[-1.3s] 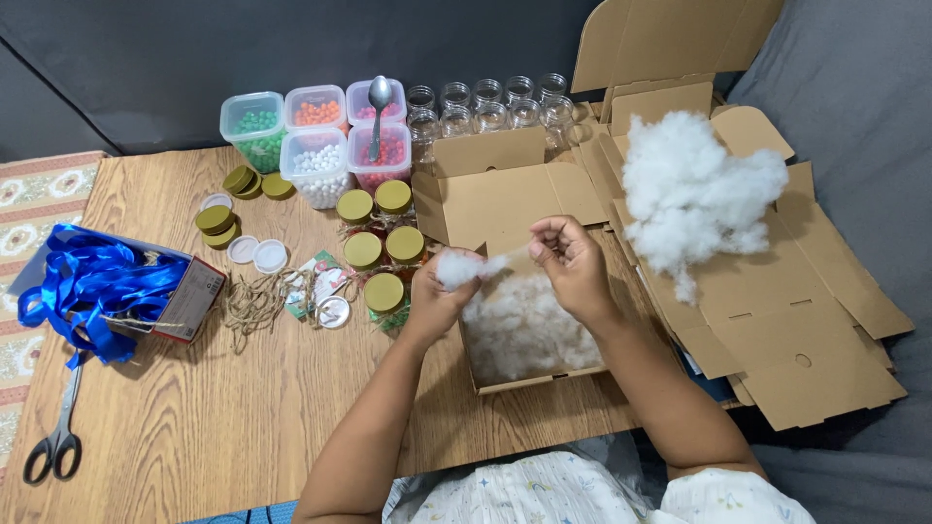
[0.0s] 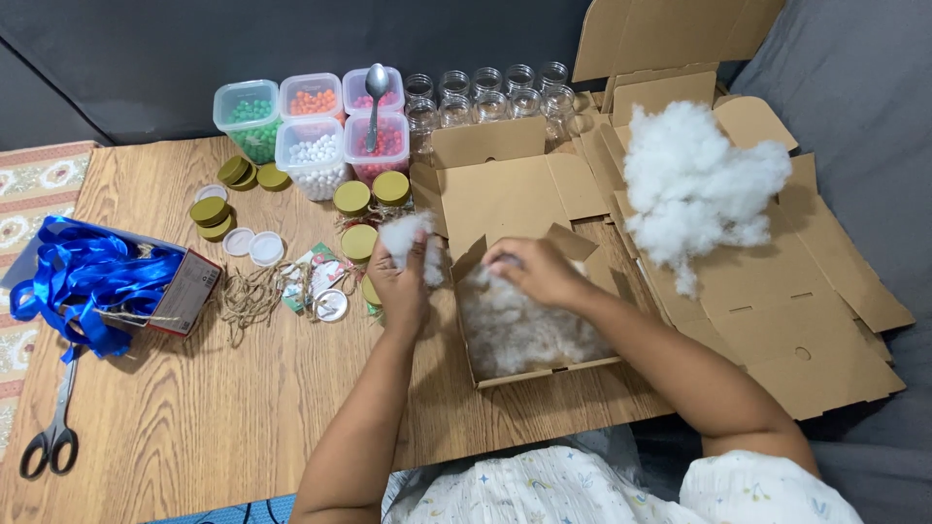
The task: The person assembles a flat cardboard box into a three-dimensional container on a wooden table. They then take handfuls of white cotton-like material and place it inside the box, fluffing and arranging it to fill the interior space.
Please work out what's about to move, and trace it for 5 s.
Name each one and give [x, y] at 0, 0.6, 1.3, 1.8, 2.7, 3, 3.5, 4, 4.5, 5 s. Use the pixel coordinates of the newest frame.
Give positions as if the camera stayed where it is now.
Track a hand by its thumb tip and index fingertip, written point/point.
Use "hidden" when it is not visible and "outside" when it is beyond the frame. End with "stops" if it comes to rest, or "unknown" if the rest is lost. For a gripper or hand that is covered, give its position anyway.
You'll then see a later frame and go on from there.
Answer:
small tuft of white cotton stuffing: [409, 242] [414, 244] [420, 245] [451, 248] [492, 277] [488, 274] [496, 278] [409, 249] stops
left hand: [426, 229]/[415, 225] [433, 232]/[422, 230] [440, 237]/[431, 233] [478, 255]/[440, 219] [493, 282]/[492, 244] [486, 281]/[482, 243] [491, 284]/[487, 236] [436, 246]/[414, 207] [413, 235]/[382, 201] [406, 234]/[373, 204]
right hand: [495, 277]/[488, 271] [488, 285]/[478, 276] [483, 303]/[476, 297] [488, 244]/[479, 219] [495, 279]/[490, 262] [538, 237]/[535, 237] [507, 258]/[503, 260] [507, 284]/[495, 269] [484, 328]/[478, 299] [494, 332]/[488, 330]

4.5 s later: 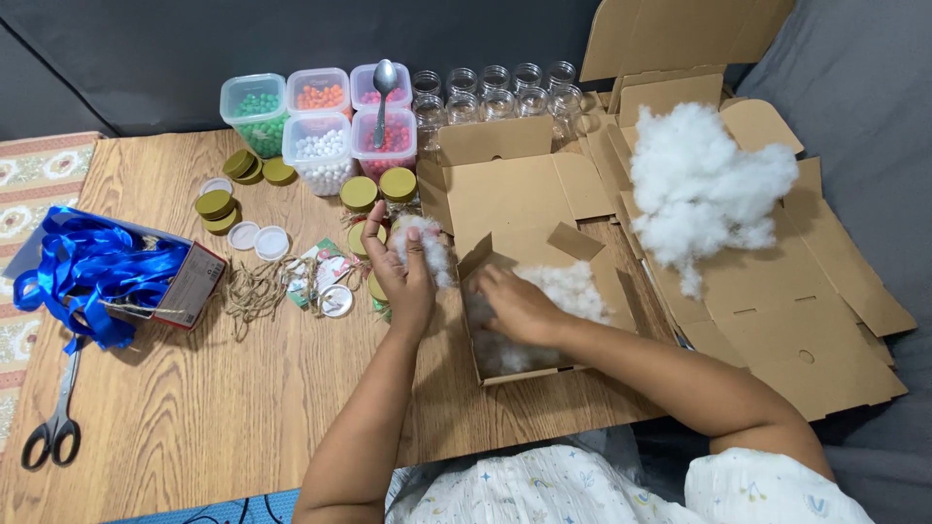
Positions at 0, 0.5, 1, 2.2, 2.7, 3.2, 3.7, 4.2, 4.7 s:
small tuft of white cotton stuffing: [421, 245] [425, 244] [496, 274] [499, 282] [509, 275] [458, 264] [464, 265] [511, 249] hidden
left hand: [422, 230]/[391, 196] [415, 229]/[382, 198] [512, 283]/[487, 266] [503, 284]/[491, 263] [499, 283]/[497, 283] [459, 240]/[450, 254] [468, 244]/[458, 256] [513, 256]/[507, 219] [576, 305]/[553, 252]
right hand: [488, 326]/[483, 297] [499, 329]/[493, 327] [503, 278]/[496, 257] [566, 241]/[564, 240] [559, 256]/[557, 258] [546, 310]/[528, 278] [542, 327]/[531, 313] [534, 311]/[532, 245] [694, 172]/[713, 131]

